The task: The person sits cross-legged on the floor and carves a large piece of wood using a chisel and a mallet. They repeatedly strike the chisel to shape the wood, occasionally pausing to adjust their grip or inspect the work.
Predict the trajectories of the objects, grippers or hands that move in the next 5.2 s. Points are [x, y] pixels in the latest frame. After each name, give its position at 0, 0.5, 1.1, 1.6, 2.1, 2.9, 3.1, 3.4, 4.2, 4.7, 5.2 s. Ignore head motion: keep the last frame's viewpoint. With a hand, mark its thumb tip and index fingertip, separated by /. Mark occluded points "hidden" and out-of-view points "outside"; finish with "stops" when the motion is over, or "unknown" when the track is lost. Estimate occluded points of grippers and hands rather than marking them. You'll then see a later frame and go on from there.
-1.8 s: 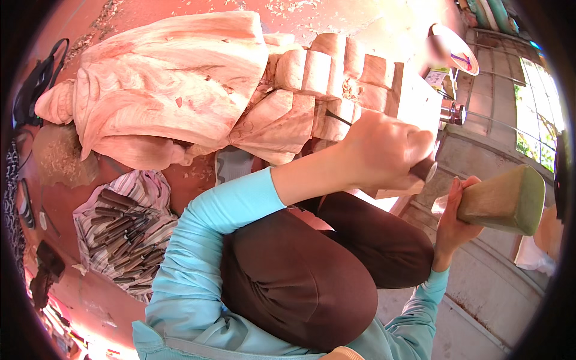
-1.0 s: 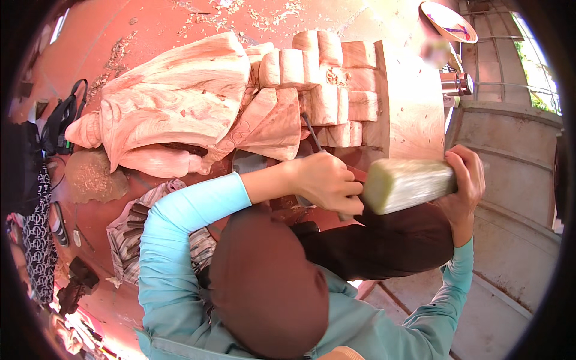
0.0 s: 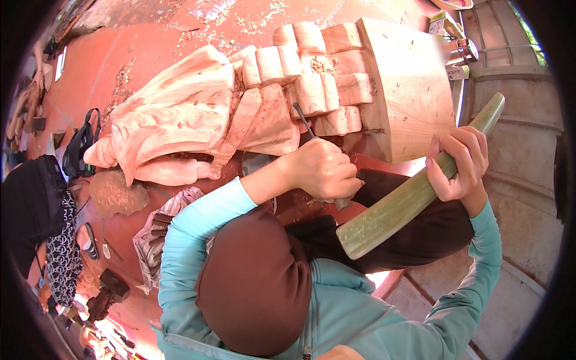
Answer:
long green mallet: [421, 189] [426, 191] [423, 199] [417, 177] [416, 163] [418, 168] [428, 184] [418, 155] [418, 159] [416, 157] [416, 168]
wooden-handled chisel: [320, 148] [316, 149] [315, 144] [314, 142] [313, 131] [318, 137] [319, 136] [314, 129] [316, 131] [314, 130] [314, 138]
left hand: [352, 185]/[342, 180] [346, 184]/[332, 180] [345, 177]/[337, 174] [336, 175]/[329, 172] [338, 168]/[334, 165] [347, 164]/[339, 160] [349, 163]/[341, 159] [351, 147]/[328, 156] [355, 152]/[334, 152] [350, 141]/[328, 151] [342, 172]/[331, 166]
right hand: [435, 147]/[425, 161] [424, 164]/[425, 168] [431, 157]/[425, 172] [427, 154]/[423, 160] [430, 141]/[427, 141] [433, 135]/[433, 138] [436, 135]/[435, 138] [435, 127]/[429, 126] [435, 130]/[431, 129] [437, 132]/[434, 127] [432, 134]/[432, 135]

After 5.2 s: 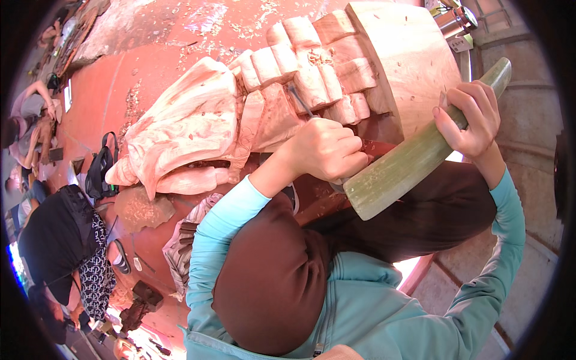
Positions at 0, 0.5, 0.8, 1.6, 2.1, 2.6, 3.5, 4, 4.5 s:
long green mallet: [427, 148] [429, 180] [418, 155] [424, 180] [432, 181] [433, 187] [435, 184] [441, 177] [444, 186]
wooden-handled chisel: [320, 131] [309, 136] [305, 130] [305, 133] [304, 138] [304, 132] [302, 134] [307, 135] [301, 130]
left hand: [353, 162]/[341, 157] [339, 168]/[324, 162] [331, 164]/[323, 156] [327, 170]/[319, 162] [334, 172]/[311, 167] [330, 166]/[318, 156] [333, 159]/[312, 157] [342, 167]/[313, 166] [334, 157]/[307, 157]
right hand: [439, 111]/[437, 111] [434, 130]/[433, 137] [425, 125]/[412, 132] [426, 136]/[422, 146] [436, 137]/[434, 151] [436, 141]/[435, 149] [438, 144]/[436, 153] [443, 137]/[441, 149] [448, 132]/[446, 149]

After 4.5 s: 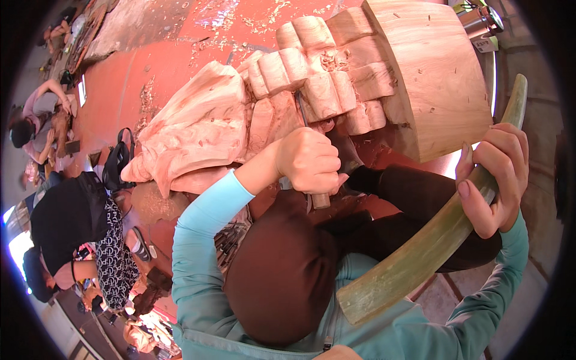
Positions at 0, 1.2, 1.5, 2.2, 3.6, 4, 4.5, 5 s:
long green mallet: [447, 227] [441, 202] [441, 199] [451, 199] hidden hidden hidden hidden
wooden-handled chisel: [310, 144] [320, 141] [329, 157] [310, 160] [227, 282] hidden hidden hidden
left hand: [343, 173]/[315, 172] [339, 179]/[329, 172] [357, 191]/[339, 189] [364, 159]/[361, 158] [234, 280]/[218, 283] [228, 258]/[226, 256] [237, 258]/[232, 256] [236, 285]/[236, 283]
right hand: [464, 163]/[455, 194] [426, 188]/[425, 192] [447, 169]/[433, 187] [473, 146]/[468, 154] [503, 76]/[513, 57] [505, 69]/[516, 44] [492, 67]/[507, 50] [469, 60]/[487, 38]

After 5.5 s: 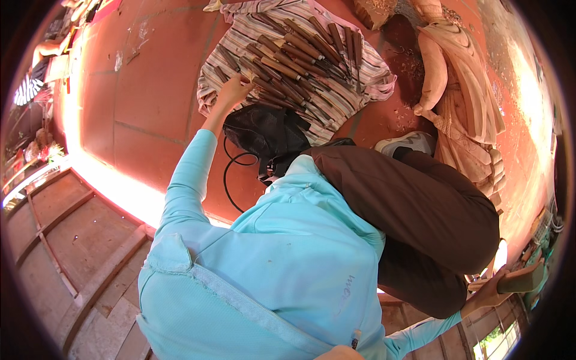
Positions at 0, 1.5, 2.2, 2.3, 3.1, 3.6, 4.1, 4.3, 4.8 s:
long green mallet: [519, 281] [515, 266] [515, 266] [517, 274] [517, 277] [518, 276] [515, 268] [509, 261] [507, 242]
narrow wooden-handled chisel: hidden hidden hidden hidden hidden [288, 59] [292, 49] [286, 51] [300, 5]
left hand: [253, 85]/[247, 83] [240, 81]/[236, 73] [267, 29]/[257, 32] [268, 28]/[259, 32] [271, 39]/[256, 37] [293, 56]/[283, 43] [304, 42]/[295, 39] [298, 45]/[291, 41] [323, 8]/[315, 5]
right hand: [506, 267]/[509, 272] [504, 260]/[510, 262] [508, 263]/[514, 268] [508, 266]/[513, 272] [507, 267]/[510, 272] [507, 266]/[509, 272] [503, 263]/[513, 270] [501, 267]/[513, 270] [495, 259]/[514, 258]

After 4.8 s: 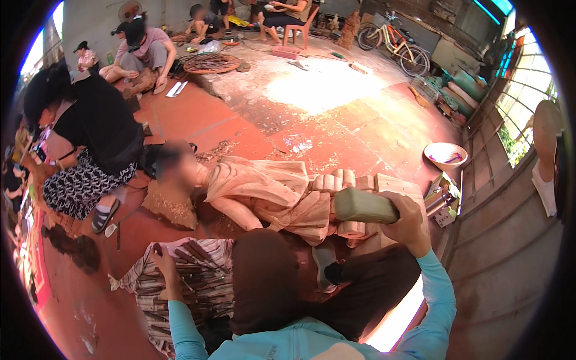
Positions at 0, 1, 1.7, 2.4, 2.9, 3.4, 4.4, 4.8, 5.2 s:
long green mallet: [369, 207] [348, 242] [366, 243] [359, 238] [359, 234] [358, 215] [364, 213] [363, 211] [367, 207]
narrow wooden-handled chisel: [162, 256] [306, 212] [319, 212] [317, 204] [315, 203] [314, 208] [316, 208] [316, 204] [316, 202]
left hand: [173, 248]/[168, 249] [331, 226]/[342, 222] [327, 233]/[320, 225] [325, 222]/[315, 214] [322, 224]/[315, 215] [315, 227]/[313, 219] [318, 228]/[315, 221] [321, 224]/[317, 217] [321, 222]/[317, 213]
right hand: [385, 218]/[385, 197] [349, 251]/[347, 233] [372, 247]/[365, 232] [373, 242]/[361, 219] [371, 236]/[360, 213] [364, 212]/[349, 204] [363, 210]/[349, 210] [360, 213]/[351, 209] [361, 207]/[350, 201]

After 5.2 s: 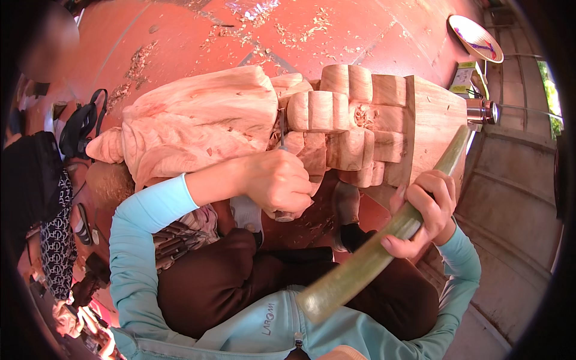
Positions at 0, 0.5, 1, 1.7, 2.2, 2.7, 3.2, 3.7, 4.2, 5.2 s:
long green mallet: [394, 234] [383, 217] [386, 193] [406, 195] [395, 181] [394, 167] [402, 177] [429, 184] [425, 171] [402, 136]
narrow wooden-handled chisel: [283, 158] [286, 152] [291, 144] [295, 138] [296, 136] [296, 127] [297, 128] [296, 123] [298, 113] [310, 104]
left hand: [297, 206]/[288, 195] [302, 197]/[296, 186] [322, 180]/[300, 177] [326, 172]/[311, 168] [322, 181]/[315, 164] [324, 170]/[315, 157] [322, 167]/[322, 155] [322, 159]/[322, 149] [332, 148]/[327, 138] [344, 132]/[344, 124]
right hand: [380, 203]/[361, 219] [380, 194]/[366, 208] [406, 173]/[385, 191] [401, 169]/[399, 171] [414, 153]/[404, 157] [414, 143]/[402, 143] [409, 141]/[404, 132] [412, 131]/[415, 123] [412, 123]/[410, 111] [422, 108]/[424, 87]

